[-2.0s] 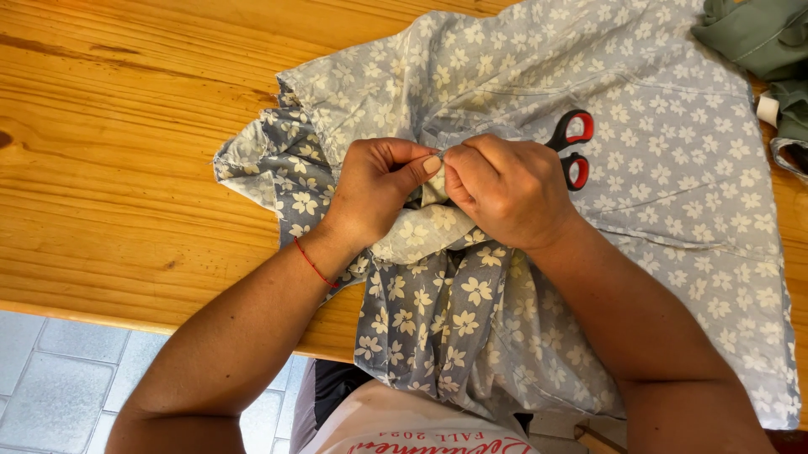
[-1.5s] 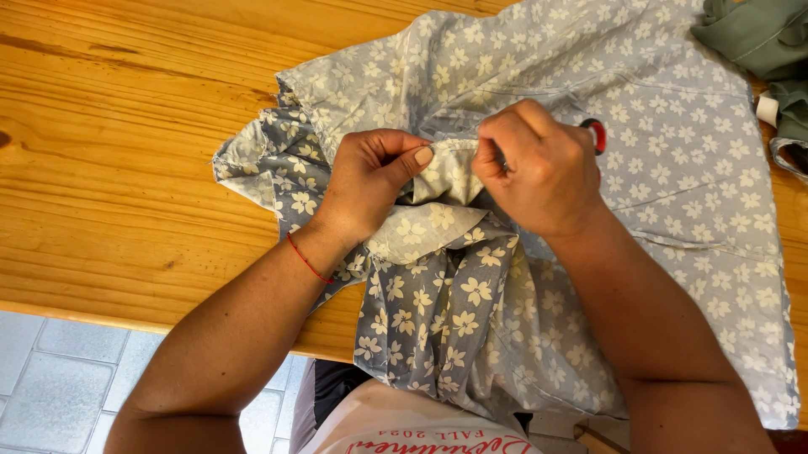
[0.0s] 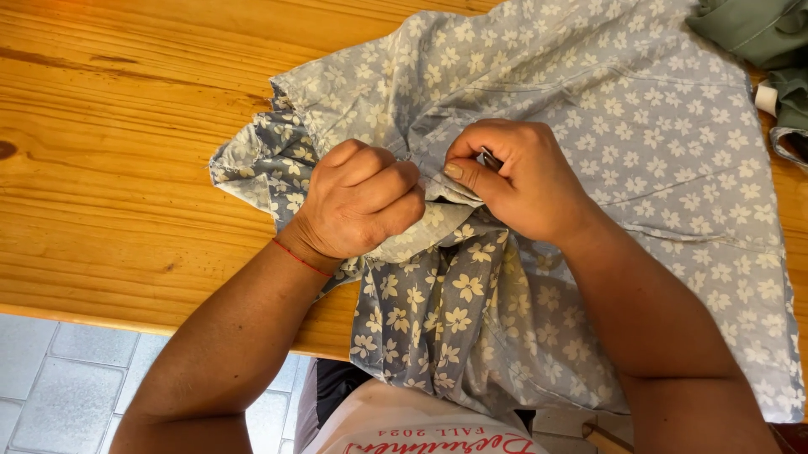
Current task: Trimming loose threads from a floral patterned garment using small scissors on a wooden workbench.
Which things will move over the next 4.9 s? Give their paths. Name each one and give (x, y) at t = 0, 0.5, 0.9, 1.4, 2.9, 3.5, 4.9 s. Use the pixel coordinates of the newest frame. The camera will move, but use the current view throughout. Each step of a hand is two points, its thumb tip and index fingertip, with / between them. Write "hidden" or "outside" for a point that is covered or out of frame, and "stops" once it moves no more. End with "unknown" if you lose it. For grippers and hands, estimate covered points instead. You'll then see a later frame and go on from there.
red and black scissors: (494, 161) (493, 164) (490, 165) (497, 172) (558, 153) (512, 176) hidden
left hand: (431, 191)/(417, 198) (429, 194)/(422, 197) (432, 190)/(432, 189) (433, 193)/(431, 190) (432, 191)/(424, 200) (431, 185)/(418, 199) (426, 156)/(419, 167)
right hand: (442, 158)/(457, 173) (440, 161)/(455, 179) (447, 152)/(458, 173) (441, 173)/(440, 178) (456, 179)/(456, 193) (482, 156)/(472, 165) (475, 141)/(470, 154)

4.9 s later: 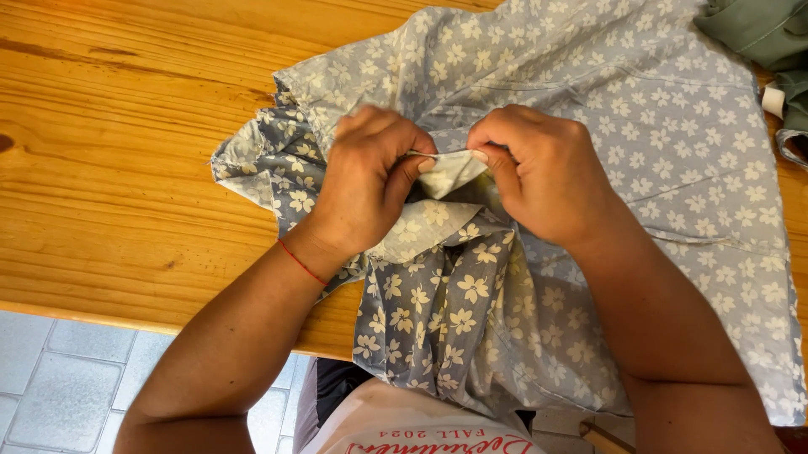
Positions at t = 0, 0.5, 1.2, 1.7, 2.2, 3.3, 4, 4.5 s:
red and black scissors: hidden hidden hidden (549, 151) hidden hidden (580, 146) (571, 160)
left hand: (432, 152)/(424, 164) (431, 162)/(435, 154) (427, 154)/(438, 156) (423, 152)/(435, 154) (436, 164)/(438, 157) (431, 156)/(430, 150) (425, 150)/(427, 145) (424, 157)/(435, 158)
right hand: (482, 138)/(476, 151) (447, 165)/(455, 150) (453, 144)/(453, 152) (447, 154)/(448, 164) (458, 144)/(463, 152) (501, 146)/(469, 92) (469, 153)/(447, 152) (449, 155)/(448, 163)

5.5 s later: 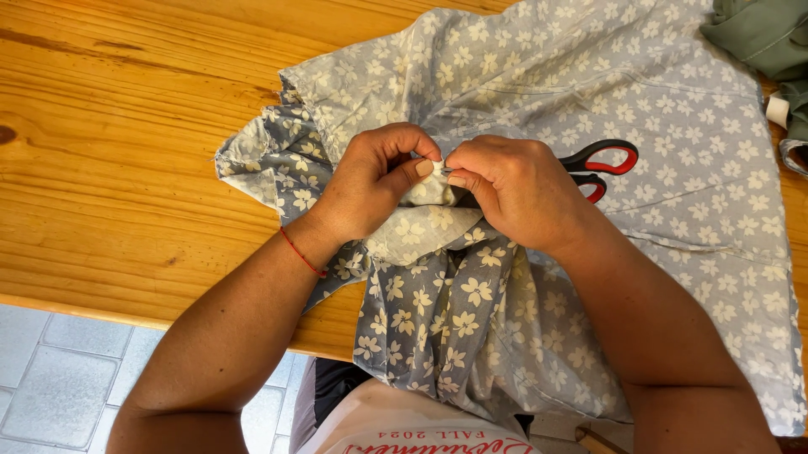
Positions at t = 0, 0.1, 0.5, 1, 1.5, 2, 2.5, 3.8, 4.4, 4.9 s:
red and black scissors: (571, 165) (571, 165) (575, 161) (581, 156) (561, 142) (556, 140) (576, 158) hidden hidden (541, 132)
left hand: (430, 162)/(440, 166) (430, 162)/(440, 166) (428, 163)/(438, 168) (428, 163)/(438, 165) (433, 156)/(437, 158) (438, 159)/(443, 161) (436, 159)/(444, 159) (441, 186)/(439, 189) (448, 193)/(449, 190) (435, 180)/(440, 185)
right hand: (446, 167)/(458, 183) (446, 166)/(458, 184) (448, 166)/(465, 181) (458, 146)/(467, 142) (454, 154)/(451, 171) (455, 152)/(452, 170) (454, 154)/(448, 138) (460, 173)/(460, 183) (457, 169)/(460, 173) (452, 171)/(446, 178)

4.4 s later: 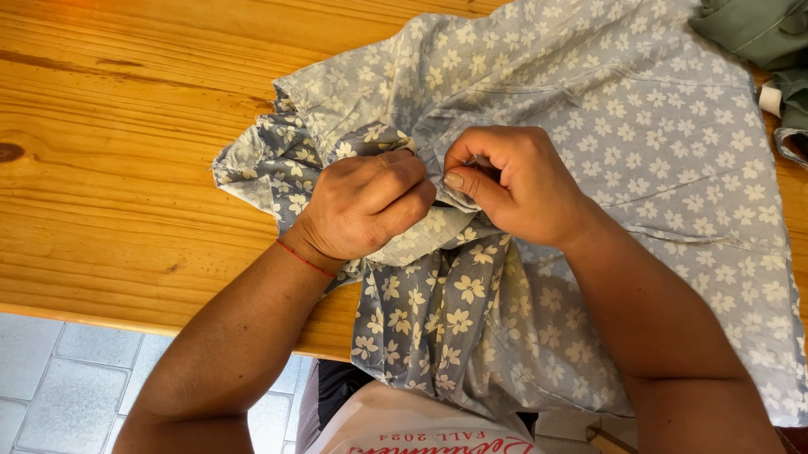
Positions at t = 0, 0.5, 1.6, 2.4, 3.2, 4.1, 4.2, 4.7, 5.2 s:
red and black scissors: hidden (521, 130) (502, 184) (525, 133) (499, 184) (522, 146) (534, 145) (596, 138) (550, 180)
left hand: (433, 193)/(435, 190) (419, 180)/(426, 185) (418, 180)/(420, 188) (417, 172)/(417, 183) (424, 170)/(428, 176) (417, 146)/(401, 157) (422, 152)/(404, 162) (394, 150)/(404, 144) (438, 162)/(401, 153)
right hand: (444, 169)/(447, 174) (438, 171)/(432, 178) (441, 171)/(436, 178) (458, 167)/(453, 180) (435, 176)/(439, 177) (484, 120)/(477, 125) (446, 160)/(457, 130) (489, 110)/(483, 109) (406, 200)/(434, 149)

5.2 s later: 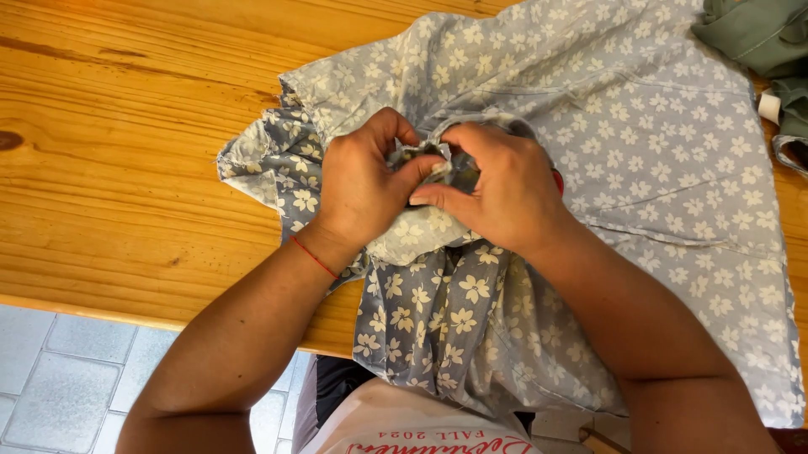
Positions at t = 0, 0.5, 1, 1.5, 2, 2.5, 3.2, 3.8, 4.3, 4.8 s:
blue floral garment: (486, 256) (486, 246) (487, 248) (487, 247) (485, 244) (485, 245) (484, 238) (468, 210) (501, 220) (483, 198)
red and black scissors: (557, 180) (497, 148) (492, 153) hidden hidden hidden (530, 110) (640, 199) (757, 103) (703, 63)
left hand: (445, 160)/(409, 150) (426, 140)/(431, 140) (437, 159)/(444, 158) (422, 141)/(436, 139) (423, 145)/(437, 156) (459, 175)/(451, 170) (445, 175)/(448, 173) (412, 135)/(389, 130) (418, 150)/(408, 135) (377, 131)/(368, 126)
right hand: (412, 198)/(442, 147) (469, 141)/(461, 139) (453, 147)/(459, 153) (471, 148)/(455, 142) (444, 175)/(461, 172) (455, 152)/(460, 159) (498, 122)/(483, 111) (445, 240)/(468, 152) (725, 112)/(691, 102) (536, 59)/(553, 46)

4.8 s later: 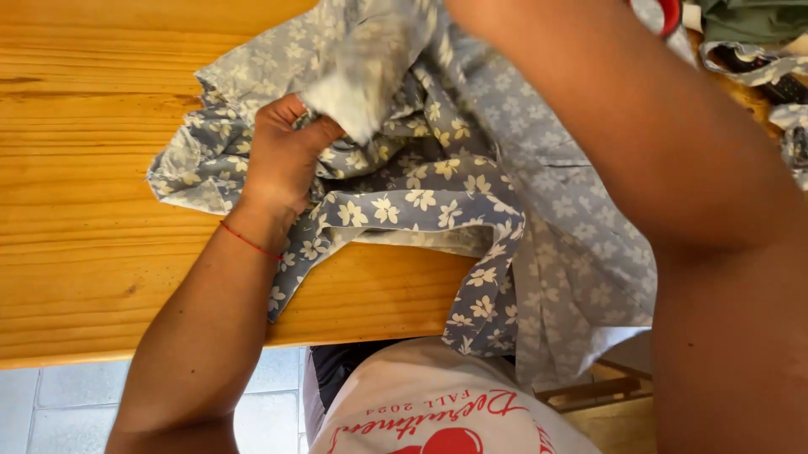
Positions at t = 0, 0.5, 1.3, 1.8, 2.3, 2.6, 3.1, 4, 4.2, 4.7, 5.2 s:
blue floral garment: (461, 170) (379, 149) (342, 146) (392, 151) (441, 191) (479, 210) (487, 212) (492, 217) (491, 215) (484, 220) (479, 230)
red and black scissors: (656, 15) (514, 249) (531, 215) (500, 177) (472, 141) (455, 120) (479, 109) (447, 137) (478, 144) (576, 167) (561, 150)
left hand: (350, 114)/(341, 110) (231, 87)/(221, 71) (119, 103)/(98, 96) (182, 110)/(166, 93) (344, 127)/(335, 120) (424, 159)/(424, 150) (438, 174)/(436, 167) (436, 161)/(410, 173) (435, 163)/(429, 159) (430, 164)/(392, 174) (426, 171)/(398, 173)
right hand: (498, 25)/(514, 11) (439, 322)/(434, 324) (500, 216)/(499, 221) unknown

